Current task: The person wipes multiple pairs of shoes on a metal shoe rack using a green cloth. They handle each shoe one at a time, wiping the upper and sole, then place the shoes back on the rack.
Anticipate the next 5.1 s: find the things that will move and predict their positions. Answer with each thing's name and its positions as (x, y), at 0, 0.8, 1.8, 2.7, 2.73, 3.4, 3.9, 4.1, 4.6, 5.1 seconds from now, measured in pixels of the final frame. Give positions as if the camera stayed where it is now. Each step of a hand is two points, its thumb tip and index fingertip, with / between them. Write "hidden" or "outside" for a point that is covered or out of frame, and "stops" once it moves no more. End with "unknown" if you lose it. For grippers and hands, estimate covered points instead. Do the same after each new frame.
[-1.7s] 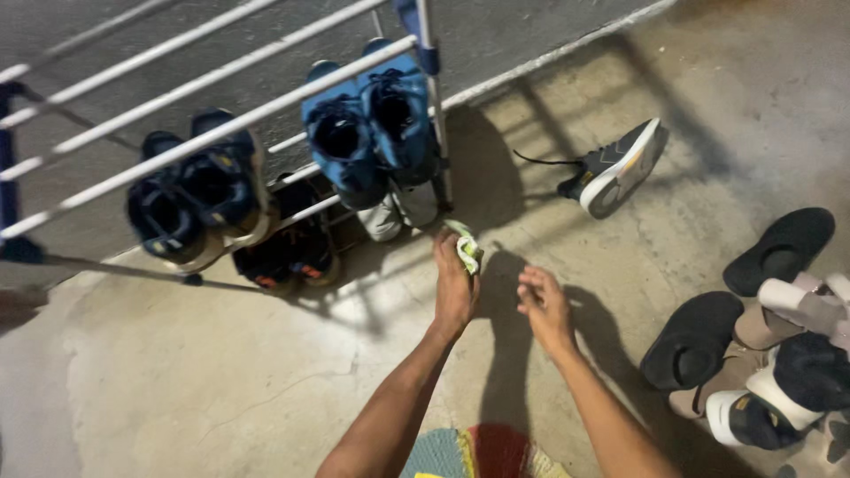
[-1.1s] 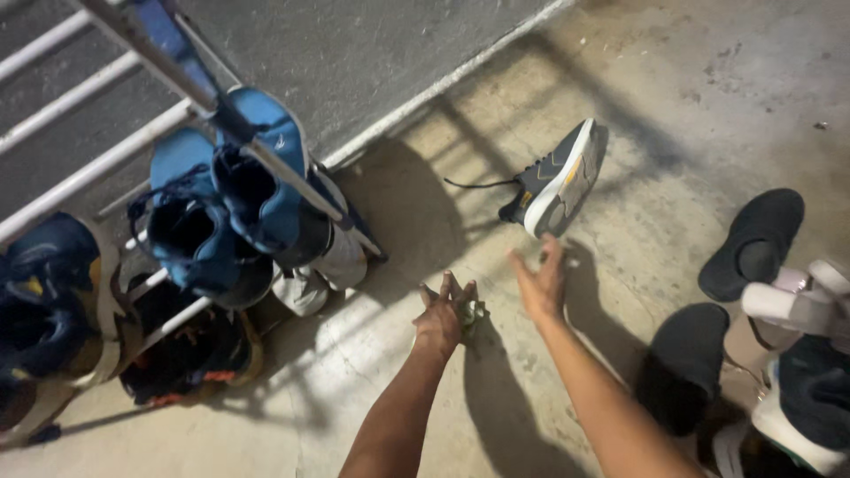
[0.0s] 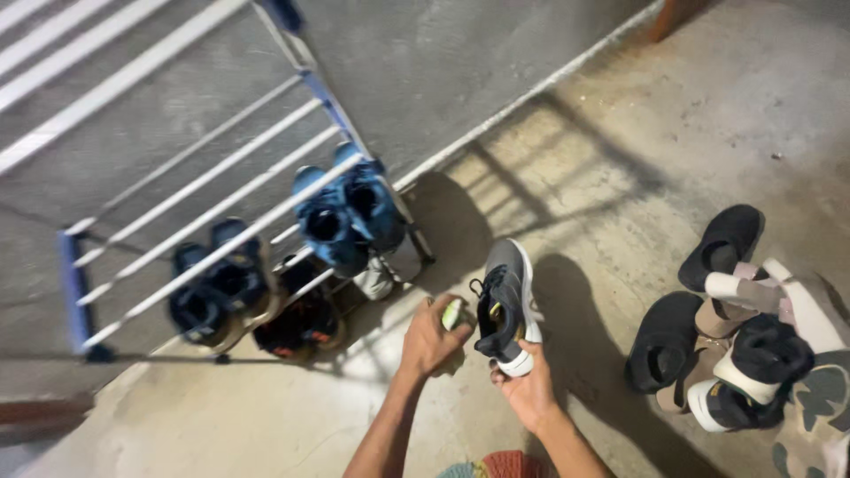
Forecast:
green and white cloth: (452, 313) (143, 472) outside outside outside outside outside outside (124, 338) outside
gray sneaker with white sole: (509, 305) outside outside (245, 382) (265, 380) (271, 379) (152, 293) (316, 299) (151, 304) (128, 417)
left hand: (465, 329)/(458, 302) (150, 453)/(109, 465) outside outside outside outside outside outside outside outside
right hand: (523, 344)/(508, 345) outside/(275, 442) (82, 463)/(76, 417) (220, 424)/(235, 390) (231, 419)/(245, 377) (222, 433)/(191, 386) (219, 404)/(196, 330) (308, 355)/(265, 316) (225, 395)/(216, 310) outside/(142, 397)

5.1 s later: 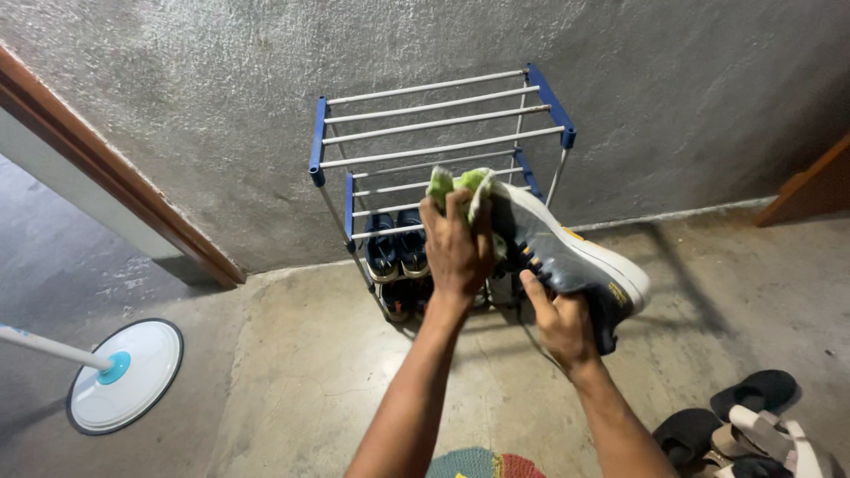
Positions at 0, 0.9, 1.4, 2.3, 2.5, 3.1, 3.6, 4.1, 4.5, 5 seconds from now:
green and white cloth: (462, 190) (500, 255) (420, 247) (457, 241) (459, 249) (419, 248) (393, 231) (427, 208) (459, 232) (452, 259)
gray sneaker with white sole: (558, 259) (557, 204) (481, 242) (498, 254) (499, 253) (462, 239) (475, 224) (472, 223) (484, 234) (472, 265)
left hand: (484, 206)/(473, 193) (513, 263)/(509, 247) (427, 247)/(441, 235) (471, 254)/(464, 240) (476, 265)/(465, 245) (425, 278)/(423, 250) (396, 261)/(395, 231) (423, 224)/(411, 204) (459, 243)/(450, 231) (450, 276)/(449, 271)
right hand: (529, 287)/(533, 260) (585, 253)/(567, 223) (475, 271)/(471, 258) (507, 260)/(490, 257) (504, 264)/(485, 260) (465, 242)/(448, 248) (482, 204)/(458, 209) (488, 209)/(466, 218) (493, 229)/(475, 229) (473, 276)/(466, 270)

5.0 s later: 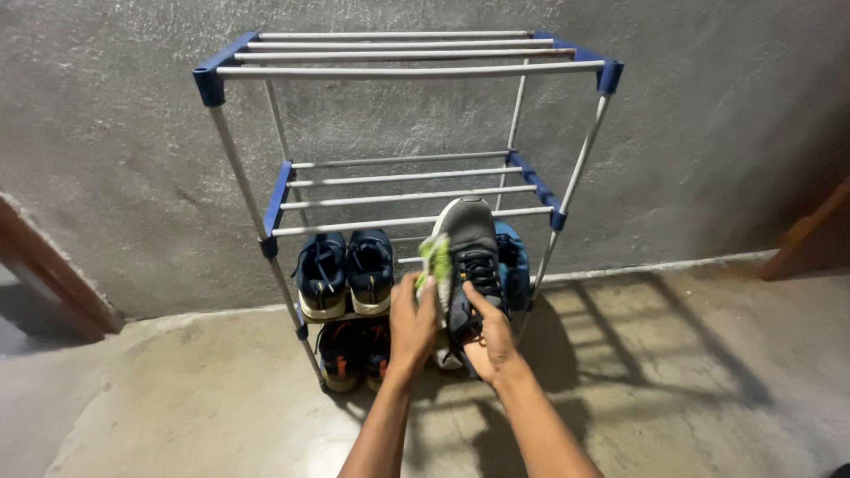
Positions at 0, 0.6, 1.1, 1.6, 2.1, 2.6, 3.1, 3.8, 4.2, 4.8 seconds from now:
green and white cloth: (436, 260) (433, 248) (464, 310) (458, 273) (435, 292) (439, 257) (448, 265) (423, 267) (488, 237) (463, 270)
gray sneaker with white sole: (469, 266) (484, 290) (520, 258) (479, 287) (510, 256) (499, 290) (504, 285) (489, 253) (477, 270) (511, 245)
left hand: (433, 283)/(429, 280) (439, 269)/(436, 260) (462, 308)/(482, 311) (462, 285)/(451, 280) (427, 302)/(442, 297) (447, 287)/(446, 274) (457, 280)/(468, 281) (453, 273)/(445, 258) (480, 254)/(468, 234) (460, 295)/(452, 282)
right hand: (471, 283)/(457, 276) (484, 327)/(469, 320) (512, 287)/(491, 273) (479, 317)/(460, 305) (514, 282)/(495, 261) (510, 289)/(487, 263) (469, 291)/(477, 274) (528, 278)/(506, 260) (496, 309)/(493, 287) (532, 268)/(496, 256)

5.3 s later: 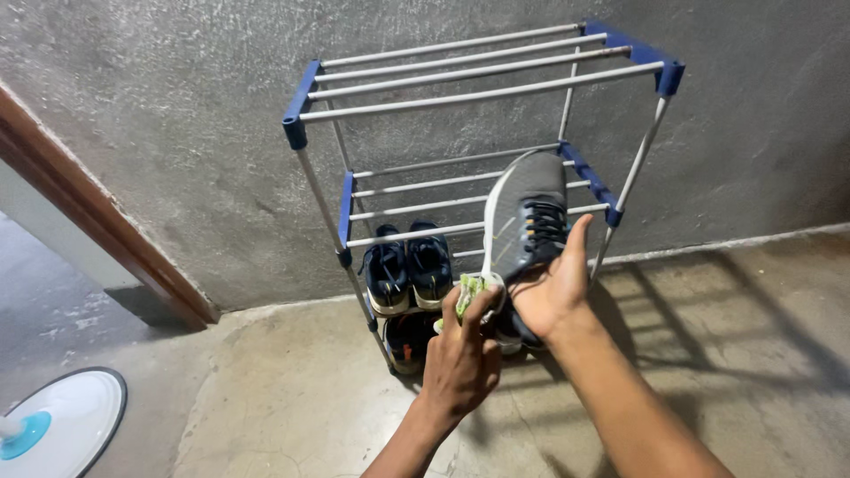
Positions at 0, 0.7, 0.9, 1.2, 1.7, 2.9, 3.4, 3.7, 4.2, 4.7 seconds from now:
green and white cloth: (471, 293) (365, 230) (343, 218) (341, 210) (361, 235) outside outside outside (519, 309) (489, 302)
gray sneaker with white sole: (527, 232) (393, 179) (367, 196) (369, 193) (362, 191) stops
black sneaker with blue accents and cream sole: hidden hidden hidden hidden hidden outside outside outside (549, 332) (470, 282)
left hand: (496, 344)/(486, 287) (398, 254)/(377, 215) (380, 236)/(353, 202) (378, 228)/(344, 197) (398, 224)/(355, 219) outside outside outside (542, 326)/(543, 312) (502, 331)/(505, 316)
right hand: (590, 214)/(522, 211) (436, 192)/(388, 206) (426, 202)/(402, 219) (427, 222)/(421, 226) (483, 232)/(464, 228) outside outside outside (551, 413)/(547, 366) (519, 325)/(497, 323)

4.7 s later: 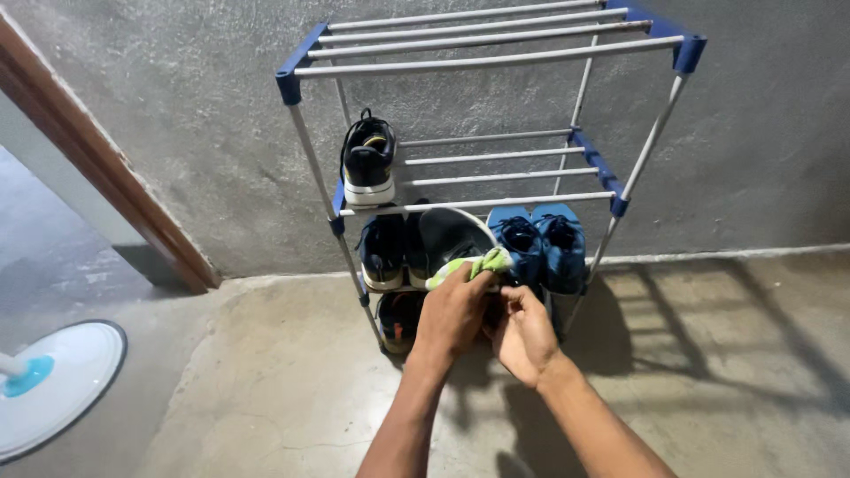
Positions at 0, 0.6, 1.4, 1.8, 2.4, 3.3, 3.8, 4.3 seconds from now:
green and white cloth: (475, 267) (525, 251) (507, 250) (524, 322) (513, 251) (522, 262) (534, 298) (537, 198)
black sneaker with blue accents and cream sole: (462, 250) (564, 255) (552, 275) (570, 268) (563, 227) (572, 263) (611, 251) (570, 289)
left hand: (486, 296)/(489, 281) (530, 271)/(493, 221) (526, 262)/(500, 234) (517, 303)/(521, 291) (519, 232)/(500, 217) (534, 264)/(533, 247) (540, 316)/(534, 294) (549, 223)/(538, 187)
right hand: (506, 295)/(485, 291) (606, 275)/(562, 268) (557, 292)/(534, 280) (577, 287)/(547, 274) (571, 254)/(533, 250) (545, 277)/(544, 305) (613, 247)/(576, 246) (540, 304)/(529, 318)

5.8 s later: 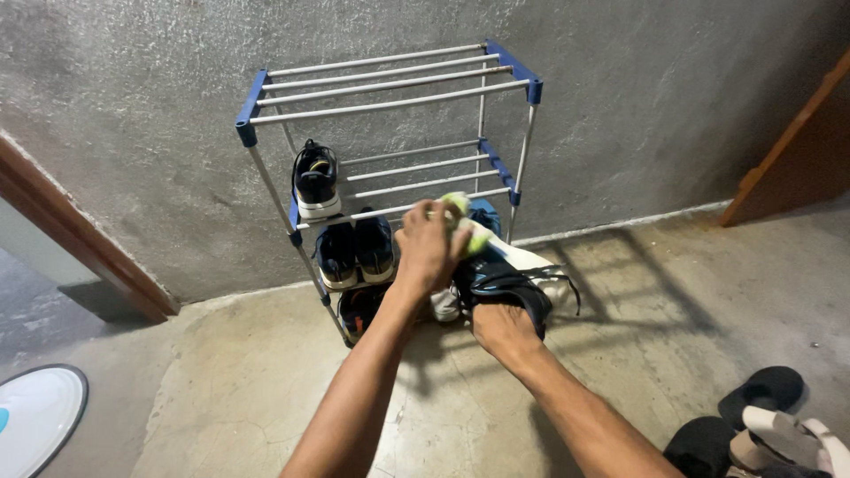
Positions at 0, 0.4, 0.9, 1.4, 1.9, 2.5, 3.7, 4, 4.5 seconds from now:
green and white cloth: (464, 223) (495, 252) (513, 245) (508, 249) (487, 249) (478, 240) (417, 213) (466, 296) (437, 236)
black sneaker with blue accents and cream sole: (507, 276) (463, 246) (462, 248) (500, 272) (502, 230) (519, 213) (465, 300) (485, 246) (475, 261)
left hand: (471, 227)/(456, 211) (540, 282)/(545, 249) (547, 291)/(556, 265) (513, 258)/(511, 241) (490, 238)/(477, 215) (494, 251)/(477, 237) (398, 208)/(392, 217) (466, 299)/(467, 294) (433, 241)/(438, 248)
right hand: (478, 302)/(473, 287) (464, 300)/(475, 260) (458, 287)/(467, 252) (469, 305)/(470, 290) (485, 288)/(473, 288) (540, 242)/(495, 233) (486, 314)/(475, 333) (528, 270)/(479, 263) (490, 284)/(462, 273)

